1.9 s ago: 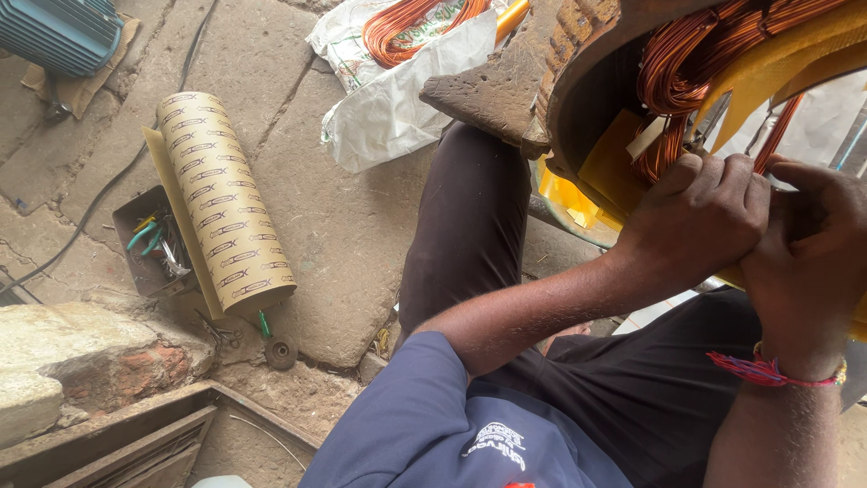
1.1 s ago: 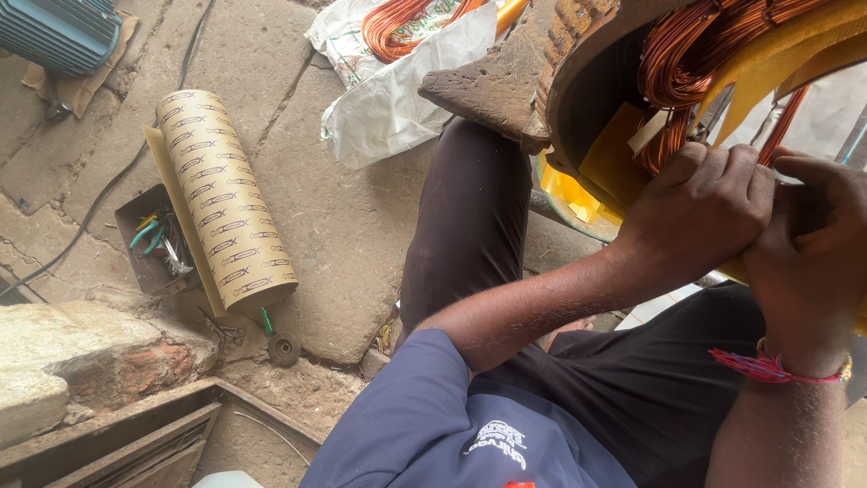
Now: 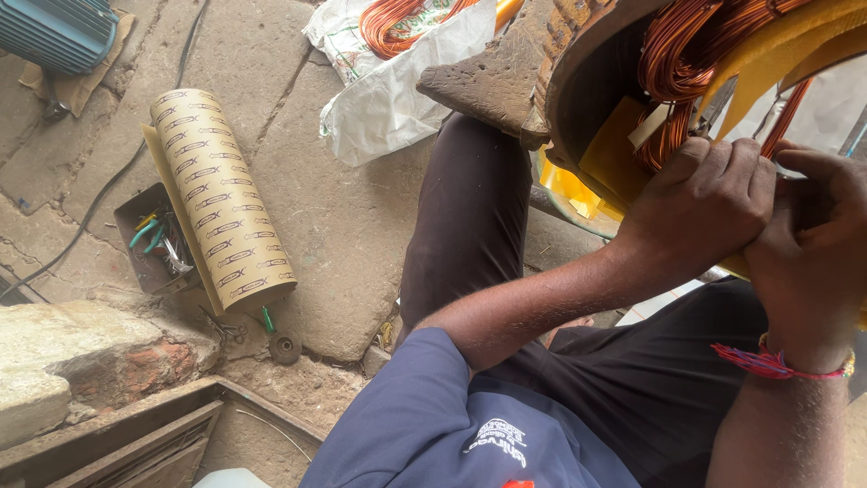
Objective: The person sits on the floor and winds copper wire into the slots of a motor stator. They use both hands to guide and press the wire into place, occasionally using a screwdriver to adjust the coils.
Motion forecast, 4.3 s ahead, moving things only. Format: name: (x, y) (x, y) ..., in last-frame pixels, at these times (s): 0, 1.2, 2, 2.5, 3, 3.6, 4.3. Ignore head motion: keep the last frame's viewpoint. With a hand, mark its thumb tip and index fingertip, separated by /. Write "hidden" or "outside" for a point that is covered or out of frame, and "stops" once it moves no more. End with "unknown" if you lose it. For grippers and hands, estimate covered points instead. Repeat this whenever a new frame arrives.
copper wire coil: (771, 142) (776, 145) (773, 138) (765, 143) (772, 154) (776, 151) (784, 161)
left hand: (746, 173)/(738, 171) (738, 171)/(739, 148) (742, 173)/(745, 139) (732, 173)/(735, 146) (740, 178)/(739, 154) (727, 176)/(728, 156) (745, 190)/(751, 164)
right hand: (776, 178)/(784, 163) (789, 183)/(788, 160) (786, 180)/(787, 157) outside outside (832, 191)/(831, 166) (785, 227)/(822, 179)

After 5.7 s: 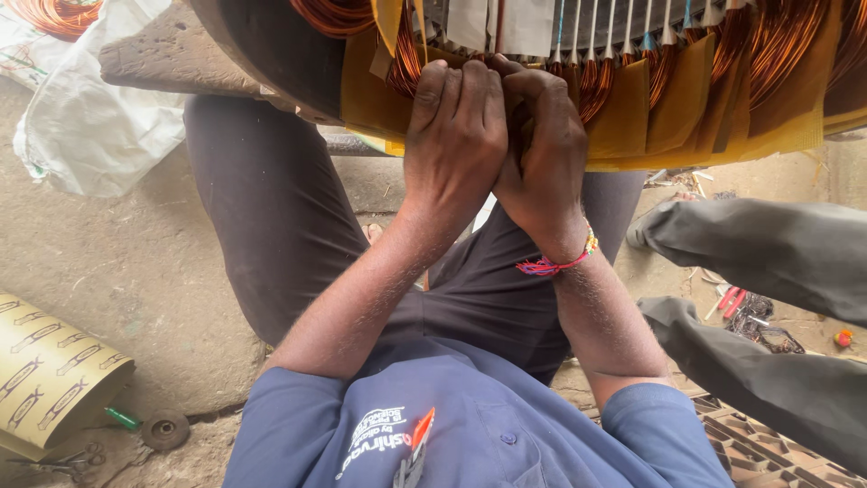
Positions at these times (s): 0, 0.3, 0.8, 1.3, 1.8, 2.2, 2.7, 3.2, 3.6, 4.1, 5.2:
copper wire coil: (493, 54) (496, 55) (505, 54) (506, 56) (503, 57) (505, 56) (505, 56) (504, 56) (504, 56) (504, 54) (512, 58)
left hand: (490, 110)/(482, 65) (488, 118)/(484, 73) (490, 113)/(492, 74) (495, 112)/(496, 75) (497, 114)/(496, 77) (497, 115)/(494, 76) (498, 114)/(496, 78) (497, 113)/(494, 76) (495, 112)/(494, 76) (496, 113)/(493, 76) (494, 110)/(493, 66)
right hand: (498, 120)/(511, 76) (495, 117)/(507, 79) (516, 110)/(510, 74) (526, 121)/(513, 76) (527, 122)/(511, 77) (527, 122)/(511, 77) (529, 124)/(512, 78) (527, 123)/(511, 78) (525, 127)/(511, 80) (528, 123)/(511, 77) (538, 116)/(532, 81)

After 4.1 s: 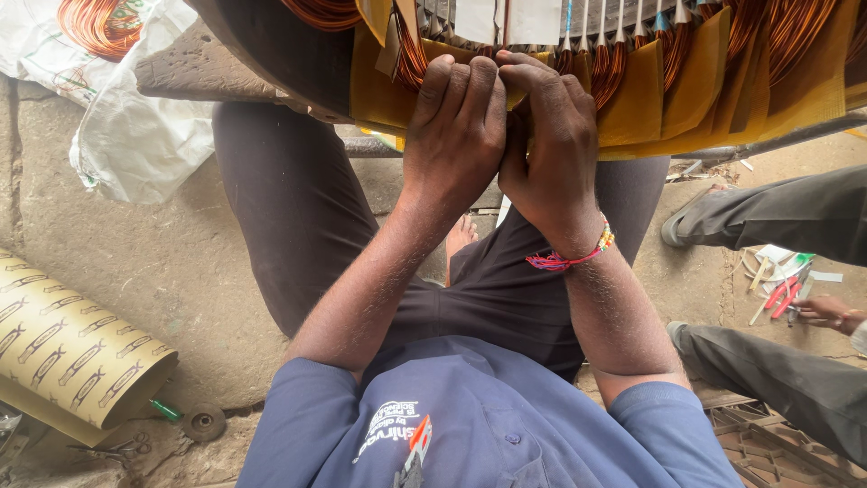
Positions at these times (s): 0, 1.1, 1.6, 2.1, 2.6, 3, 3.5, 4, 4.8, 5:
copper wire coil: (497, 49) (506, 52) (506, 53) (505, 51) (504, 52) (503, 50) (503, 51) (502, 52) (471, 57) (469, 56)
left hand: (493, 108)/(488, 71) (491, 105)/(488, 61) (497, 105)/(491, 64) (492, 104)/(488, 61) (490, 103)/(486, 60) (488, 103)/(486, 62) (490, 103)/(487, 57) (492, 103)/(487, 55) (496, 110)/(494, 66) (508, 132)/(515, 95)
right hand: (523, 115)/(503, 71) (533, 109)/(524, 74) (529, 108)/(520, 68) (529, 109)/(521, 73) (527, 112)/(518, 70) (526, 112)/(518, 77) (526, 112)/(516, 78) (525, 114)/(514, 77) (503, 62)/(484, 44) (437, 45)/(435, 40)

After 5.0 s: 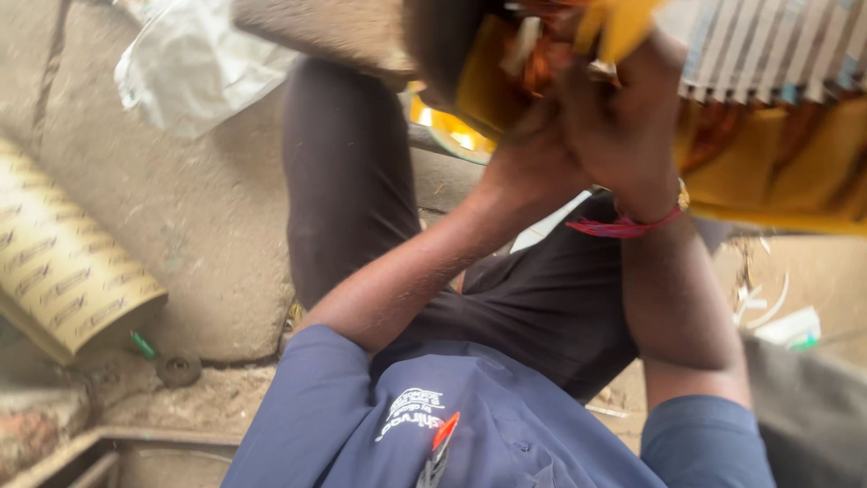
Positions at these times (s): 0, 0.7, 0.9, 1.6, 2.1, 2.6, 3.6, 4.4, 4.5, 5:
copper wire coil: (593, 69) (582, 63) hidden hidden hidden hidden (627, 57) (604, 44) (601, 41) (592, 49)
left hand: (595, 153)/(614, 119) (593, 148)/(603, 109) (590, 147)/(601, 113) (593, 144)/(600, 117) (590, 144)/(597, 114) (579, 162)/(590, 115) (573, 150)/(589, 105) (569, 159)/(580, 118) (568, 155)/(578, 115) (570, 151)/(579, 112)
right hand: (578, 51)/(578, 45) (577, 79)/(571, 95) (579, 77)/(568, 95) (585, 84)/(570, 88) (580, 79)/(567, 92) (570, 87)/(569, 91) (570, 79)/(564, 81) (551, 89)/(549, 100) (549, 87)/(543, 99) (549, 88)/(541, 98)

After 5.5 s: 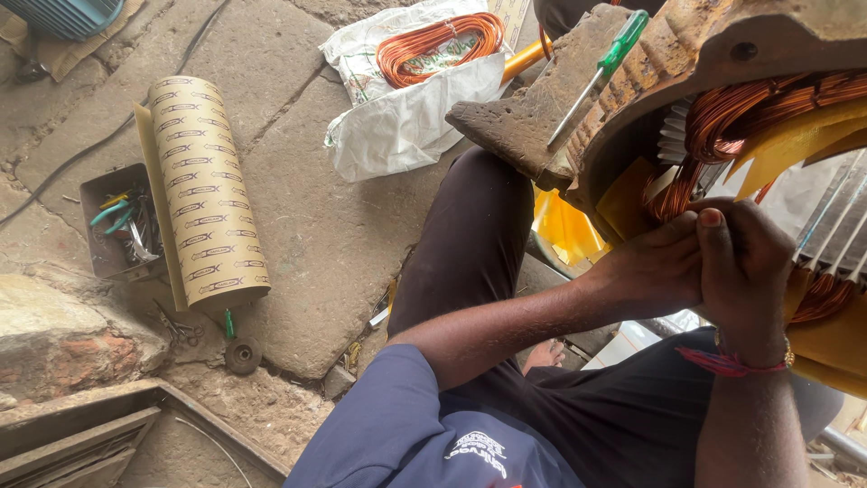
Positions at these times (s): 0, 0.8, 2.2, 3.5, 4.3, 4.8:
copper wire coil: (759, 198) (755, 198) (746, 221) (755, 221) (750, 227) (746, 224)
left hand: (699, 276)/(719, 248) (704, 280)/(723, 250) (705, 256)/(720, 229) (720, 252)/(733, 232) (718, 256)/(735, 231) (715, 260)/(735, 233)
right hand: (711, 212)/(696, 219) (709, 212)/(695, 219) (773, 254)/(774, 248) (723, 264)/(768, 241) (769, 276)/(783, 258) (749, 270)/(767, 246)

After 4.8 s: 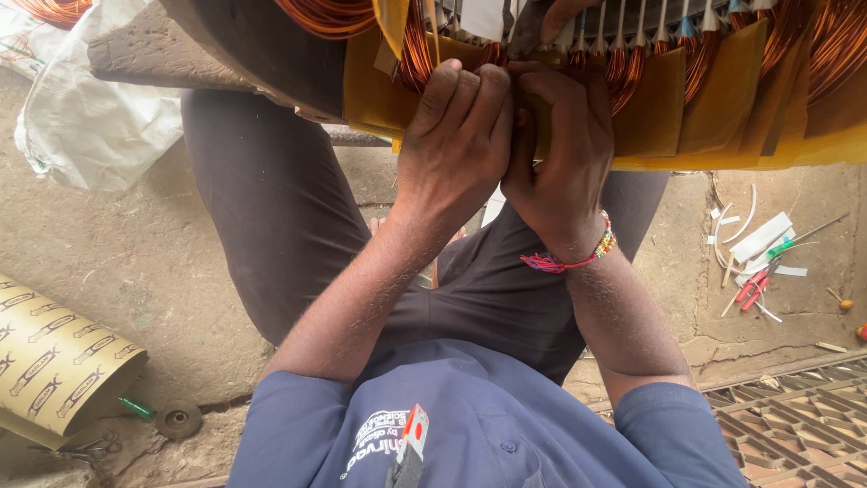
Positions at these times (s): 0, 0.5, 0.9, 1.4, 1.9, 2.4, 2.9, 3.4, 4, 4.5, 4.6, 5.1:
left hand: (496, 115)/(496, 72) (493, 116)/(496, 84) (492, 114)/(496, 80) (494, 112)/(497, 79) (496, 112)/(499, 77) (500, 119)/(505, 82) (497, 130)/(497, 103) (495, 133)/(494, 114) (494, 133)/(498, 112) (496, 133)/(498, 104) stops
right hand: (527, 111)/(526, 76) (494, 106)/(516, 81) (506, 120)/(517, 84) (522, 122)/(518, 81) (528, 125)/(523, 83) (529, 128)/(525, 90) (520, 140)/(515, 105) (516, 137)/(513, 112) (516, 139)/(512, 111) (519, 135)/(517, 113) (519, 135)/(517, 113) (512, 138)/(514, 108)

